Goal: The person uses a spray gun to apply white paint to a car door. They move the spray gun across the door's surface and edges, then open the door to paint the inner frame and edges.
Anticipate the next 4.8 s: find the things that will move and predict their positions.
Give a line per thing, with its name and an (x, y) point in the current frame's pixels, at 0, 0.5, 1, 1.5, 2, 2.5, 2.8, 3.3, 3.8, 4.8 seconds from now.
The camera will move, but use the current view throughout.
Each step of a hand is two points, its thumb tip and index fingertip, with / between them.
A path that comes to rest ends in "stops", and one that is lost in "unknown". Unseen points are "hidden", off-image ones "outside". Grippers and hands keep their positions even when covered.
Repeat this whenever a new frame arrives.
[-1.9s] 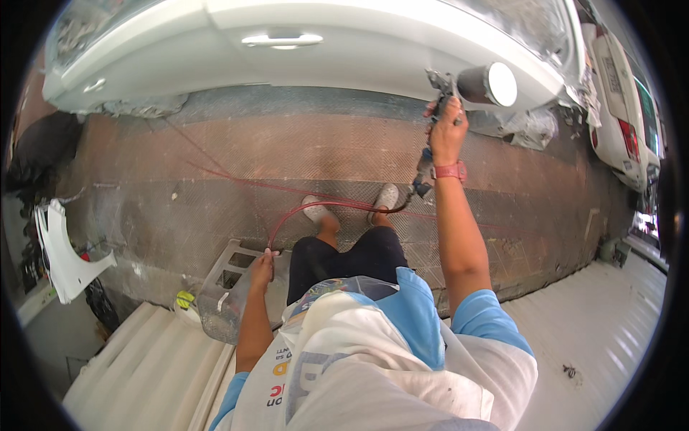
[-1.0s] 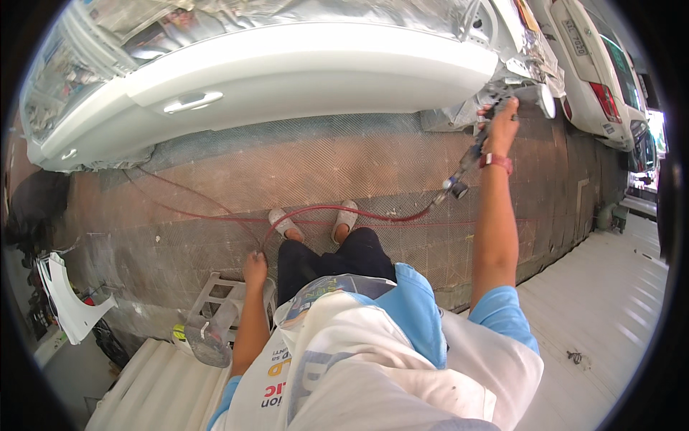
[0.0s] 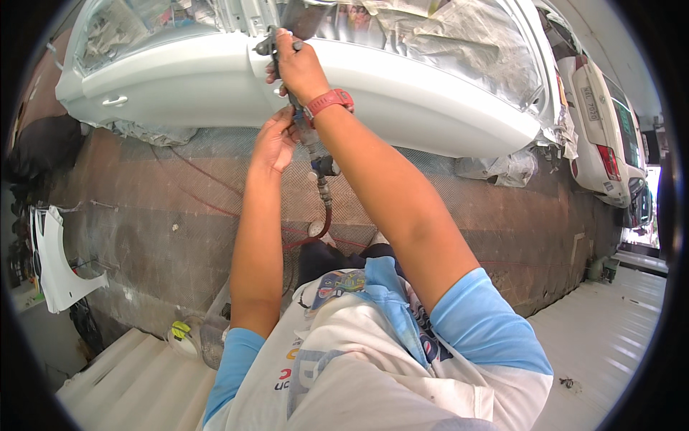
metal spray gun with paint cup: (276, 45) (491, 94) (556, 141) (557, 156) (553, 146) (572, 149) (581, 131) (584, 86) outside (583, 118)
red air hose: (307, 240) (422, 252) (417, 251) (423, 233) (402, 173) (465, 228) (488, 228) (513, 209) (479, 163) (504, 207)
round white paint cup lid: (495, 74) (533, 80) (581, 137) (580, 156) (573, 165) (589, 148) (598, 125) (599, 77) (597, 87) (593, 105)
left hand: (290, 108)/(296, 107) (414, 237)/(410, 254) (346, 265)/(332, 276) (357, 247)/(344, 260) (361, 214)/(359, 232) (428, 247)/(414, 259) (453, 232)/(438, 240) (474, 237)/(463, 246) (452, 239)/(444, 252) (490, 220)/(480, 227)
right hand: (283, 32)/(273, 53) (501, 89)/(480, 97) (564, 138)/(549, 140) (563, 156)/(549, 155) (556, 152)/(546, 145) (576, 152)/(565, 148) (589, 130)/(576, 130) (592, 83)/(578, 83) unknown

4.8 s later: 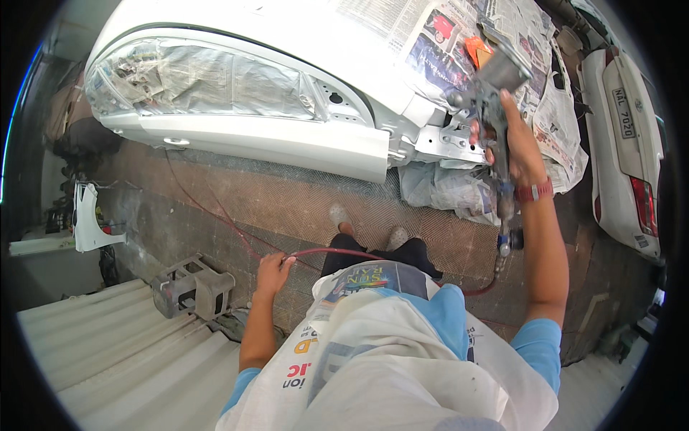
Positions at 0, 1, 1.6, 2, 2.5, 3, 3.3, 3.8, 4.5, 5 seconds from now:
metal spray gun with paint cup: (484, 99) outside (114, 20) (91, 55) (134, 36) (92, 68) (134, 65) (348, 153) (102, 102) (117, 165)
red air hose: (350, 252) (243, 225) (185, 181) (172, 184) (162, 191) (171, 170) (190, 192) (209, 201) (110, 177) (107, 174)
round white paint cup lid: (515, 60) hidden hidden outside (93, 26) (97, 38) (100, 45) (389, 172) (75, 96) (108, 170)
left hand: (294, 260)/(284, 263) (180, 278)/(181, 285) (138, 243)/(141, 250) (132, 205)/(135, 210) (130, 187)/(132, 191) (135, 186)/(137, 190) (146, 192)/(147, 195) (157, 197)/(158, 198) (143, 161)/(148, 155) (111, 84)/(124, 74)
right hand: (502, 91)/(475, 109) outside (85, 16)/(99, 17) (69, 46)/(87, 42) (120, 35)/(156, 38) (78, 66)/(97, 60) (115, 65)/(150, 63) (351, 144)/(356, 145) (85, 118)/(110, 88) (106, 178)/(124, 172)

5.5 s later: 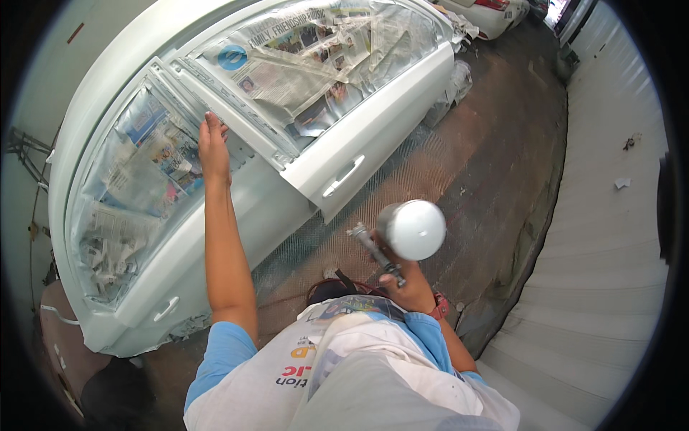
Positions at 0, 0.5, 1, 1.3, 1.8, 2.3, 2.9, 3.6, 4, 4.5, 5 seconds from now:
metal spray gun with paint cup: (377, 250) (332, 298) (333, 237) (351, 201) (360, 105) (336, 23) (395, 20) (354, 7) (397, 17) (398, 22) (341, 13)
red air hose: (328, 283) hidden hidden hidden hidden (312, 217) (308, 182) (303, 196) (310, 173) (309, 171) (302, 202)
white front car door: (355, 108) (395, 144) (460, 160) (480, 163) (495, 158) stops
round white paint cup lid: (416, 230) (324, 271) (336, 229) (382, 166) (419, 79) (379, 0) (433, 17) outside (438, 14) (438, 22) outside
left hand: (208, 114)/(217, 114) (307, 229)/(275, 146) (505, 307)/(543, 271) (553, 310)/(581, 276) (333, 222)/(327, 209) (300, 303)/(300, 312) (309, 271)/(311, 283) (312, 278)/(314, 290) (308, 258)/(309, 268) (312, 257)/(312, 266) (315, 277)/(316, 288)
right hand: (375, 277)/(376, 245) (337, 312)/(326, 294) (331, 280)/(329, 263) (349, 211)/(345, 198) (383, 105)/(353, 106) (355, 20)/(330, 23) (403, 18)/(392, 20) (368, 7)/(346, 13) (409, 17)/(394, 23) (407, 22)/(395, 23) (353, 15)/(331, 14)

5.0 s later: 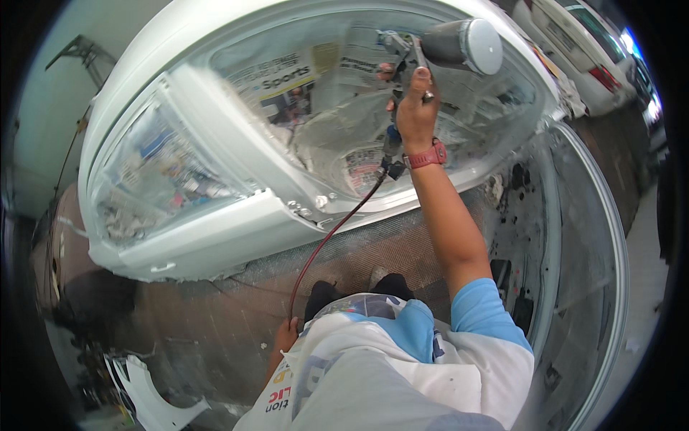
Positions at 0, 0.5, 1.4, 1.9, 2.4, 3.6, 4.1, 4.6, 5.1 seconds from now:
metal spray gun with paint cup: (409, 54) (208, 99) (534, 106) (542, 118) (462, 241) outside outside outside outside
red air hose: (323, 242) (310, 258) (379, 218) (401, 232) (364, 301) outside outside outside outside
white front car door: (554, 253) (554, 253) (554, 253) (554, 253) (554, 253) (555, 305) (549, 274) (546, 354) (545, 358)
round white paint cup lid: (484, 46) (244, 27) (574, 116) (573, 118) (516, 260) outside outside hidden outside
left hand: (294, 318)/(292, 326) (292, 327)/(292, 334) (321, 290)/(316, 295) (342, 289)/(334, 291) (310, 324)/(304, 328) unknown
right hand: (422, 65)/(398, 51) (216, 99)/(215, 100) (543, 106)/(528, 106) (542, 118)/(540, 116) (446, 267)/(449, 260) outside outside unknown

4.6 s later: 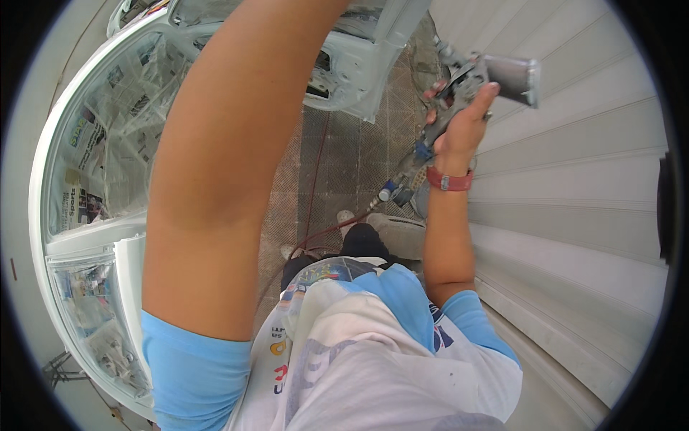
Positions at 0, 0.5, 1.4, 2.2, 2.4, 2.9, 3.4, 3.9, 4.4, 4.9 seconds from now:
metal spray gun with paint cup: (463, 80) (430, 90) (462, 84) (409, 164) (414, 156) (392, 133) (376, 142) (368, 151) (212, 215) (38, 263)
red air hose: (328, 230) (309, 239) (270, 223) (315, 243) (264, 273) (282, 307) (318, 306) (335, 296) (338, 308) (276, 270)
white front car door: (350, 48) (329, 41) (324, 48) (234, 35) (117, 126) (126, 178) (163, 168) (177, 148) (175, 263) (175, 263)
round white paint cup lid: (534, 83) (481, 92) (548, 108) (441, 160) (451, 154) (431, 112) (413, 115) (406, 129) (206, 127) hidden
left hand: outside outside outside (82, 253)/(92, 104) (62, 298)/(54, 226) (59, 295)/(60, 292) (44, 262)/(46, 264) (46, 230)/(35, 246) (297, 261)/(304, 250) (359, 333)/(364, 333)
right hand: (496, 86)/(458, 71) (451, 92)/(420, 94) (500, 102)/(451, 74) (409, 157)/(401, 161) (417, 151)/(411, 152) (397, 124)/(388, 126) (383, 139)/(371, 141) (377, 165)/(366, 145) (221, 198)/(193, 201) (21, 278)/(39, 264)

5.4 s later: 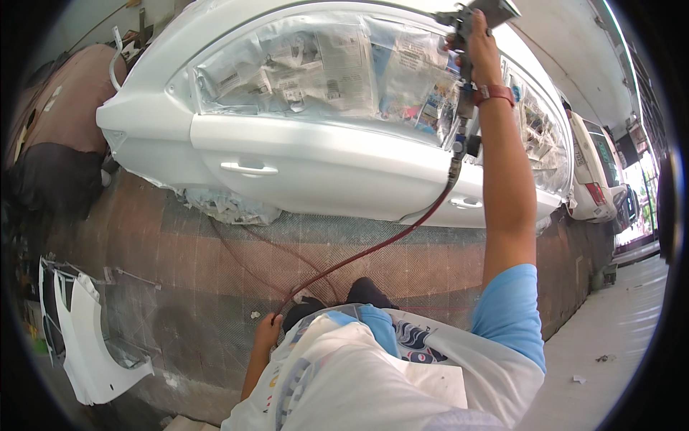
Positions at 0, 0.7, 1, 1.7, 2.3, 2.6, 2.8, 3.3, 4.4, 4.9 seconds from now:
metal spray gun with paint cup: (463, 24) (494, 38) outside (169, 69) (206, 187) (208, 265) (204, 277) (210, 263) (248, 275) (268, 302)
red air hose: (371, 250) (372, 238) (340, 237) (261, 267) (176, 228) (171, 216) (237, 272) (243, 286) (209, 270) (193, 263)
round white paint cup lid: (510, 6) (533, 18) hidden hidden (230, 163) (179, 223) (192, 241) (200, 226) (271, 279) (284, 332)
left hand: (281, 316)/(279, 321) (271, 265)/(267, 271) (244, 263)/(243, 266) (188, 257)/(190, 256) (186, 193)/(192, 189) (184, 241)/(190, 215) (203, 254)/(206, 241) (201, 212)/(221, 226) (89, 132)/(86, 86) unknown
right hand: (478, 13)/(456, 26) (502, 28)/(487, 41) outside (162, 59)/(178, 74) (199, 198)/(213, 189) (195, 265)/(202, 259) (192, 274)/(199, 266) (200, 271)/(213, 261) (237, 282)/(247, 278) (254, 300)/(280, 305)

